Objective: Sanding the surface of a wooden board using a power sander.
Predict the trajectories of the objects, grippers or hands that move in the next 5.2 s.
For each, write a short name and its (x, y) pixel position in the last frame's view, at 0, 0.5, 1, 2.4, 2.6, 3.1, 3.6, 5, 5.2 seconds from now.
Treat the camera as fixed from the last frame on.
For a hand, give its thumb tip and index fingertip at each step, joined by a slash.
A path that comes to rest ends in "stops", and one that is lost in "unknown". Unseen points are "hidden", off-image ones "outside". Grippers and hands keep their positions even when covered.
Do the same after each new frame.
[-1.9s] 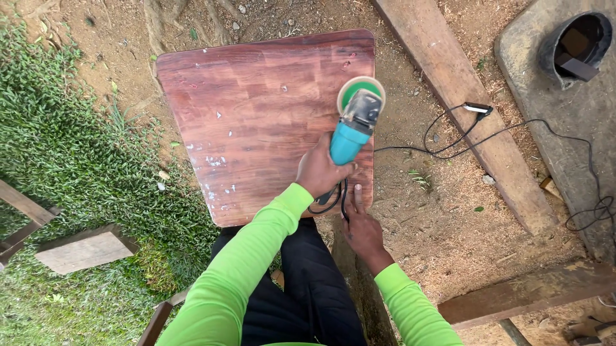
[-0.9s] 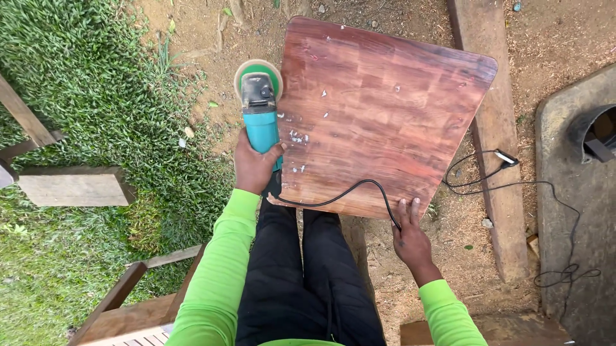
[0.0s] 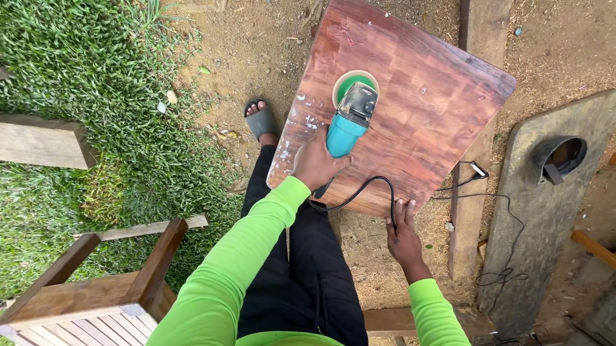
teal corded power sander with green disc: (348, 123) (348, 124) (339, 118) (324, 123) (336, 132) (330, 103) (335, 100) (340, 97) (353, 105)
left hand: (350, 160)/(332, 133) (352, 159)/(334, 133) (344, 155)/(325, 127) (331, 158)/(313, 135) (341, 165)/(322, 141) (338, 138)/(319, 117) (345, 135)/(325, 113) (349, 131)/(329, 108) (357, 139)/(337, 112)

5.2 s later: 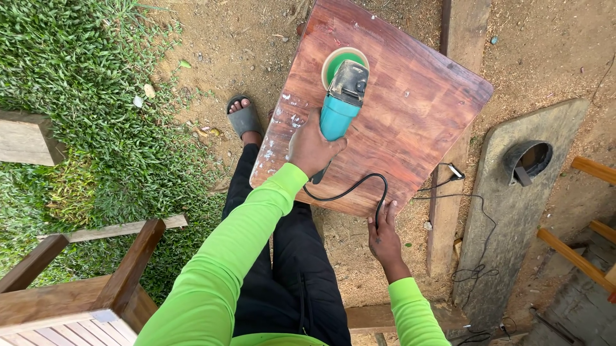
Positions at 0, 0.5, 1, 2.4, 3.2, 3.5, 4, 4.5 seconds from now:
teal corded power sander with green disc: (342, 106) (331, 87) (329, 78) (334, 90) (320, 93) (326, 101) (322, 84) (324, 75)
left hand: (344, 141)/(325, 112) (340, 122)/(319, 96) (338, 116)/(317, 92) (341, 125)/(320, 101) (332, 127)/(313, 106) (335, 136)/(316, 112) (334, 120)/(313, 96) (334, 112)/(315, 90)

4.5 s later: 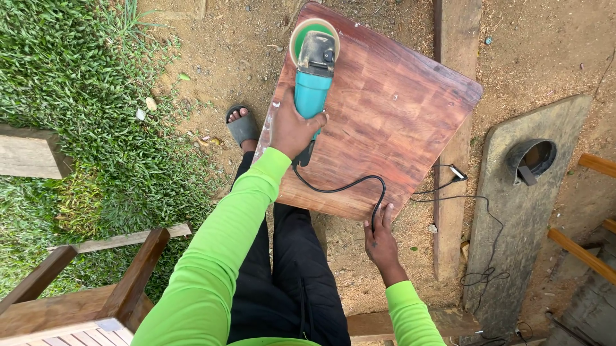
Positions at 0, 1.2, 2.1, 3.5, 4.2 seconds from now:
teal corded power sander with green disc: (313, 81) (310, 70) (318, 75) (324, 75) (315, 58)
left hand: (325, 116)/(306, 96) (325, 107)/(305, 87) (331, 111)/(311, 89) (333, 111)/(312, 92) (328, 95)/(308, 73)

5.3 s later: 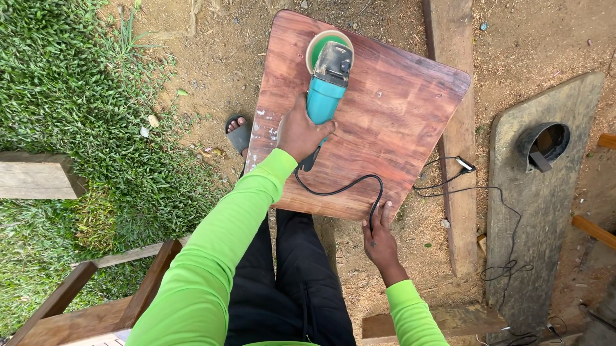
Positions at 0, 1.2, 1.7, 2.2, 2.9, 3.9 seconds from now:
teal corded power sander with green disc: (326, 90) (325, 94) (300, 71) (302, 77) (318, 73) (357, 94)
left hand: (335, 124)/(312, 99) (333, 128)/(314, 104) (313, 107)/(294, 87) (316, 113)/(296, 91) (332, 111)/(312, 89) (361, 126)/(344, 101)

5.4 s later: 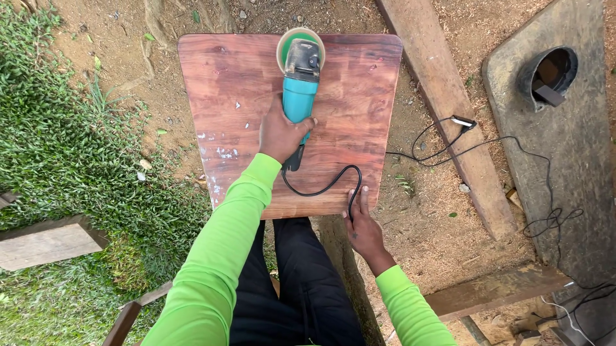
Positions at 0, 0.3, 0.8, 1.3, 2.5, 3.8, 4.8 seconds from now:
teal corded power sander with green disc: (299, 87) (317, 93) (308, 83) (307, 84) (362, 93) (376, 85) (341, 75)
left hand: (314, 120)/(293, 100) (327, 126)/(307, 104) (320, 116)/(298, 99) (321, 118)/(300, 98) (363, 126)/(345, 99) (376, 118)/(361, 92) (353, 110)/(335, 89)

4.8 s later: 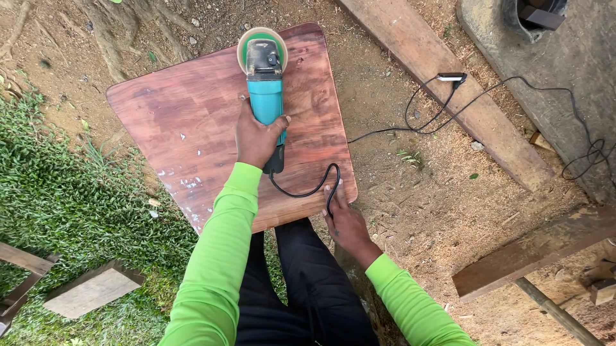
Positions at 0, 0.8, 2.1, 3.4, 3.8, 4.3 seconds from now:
teal corded power sander with green disc: (265, 88) (274, 83) (318, 83) (156, 240) (163, 246) (158, 281)
left hand: (288, 117)/(266, 102) (296, 115)/(274, 100) (326, 117)/(303, 95) (183, 266)/(163, 248) (191, 270)/(168, 252) (183, 299)/(166, 284)
right hand: (324, 211)/(328, 185) (325, 210)/(329, 187) (321, 211)/(325, 188) (269, 260)/(265, 234) (297, 243)/(296, 215) (273, 287)/(277, 282)

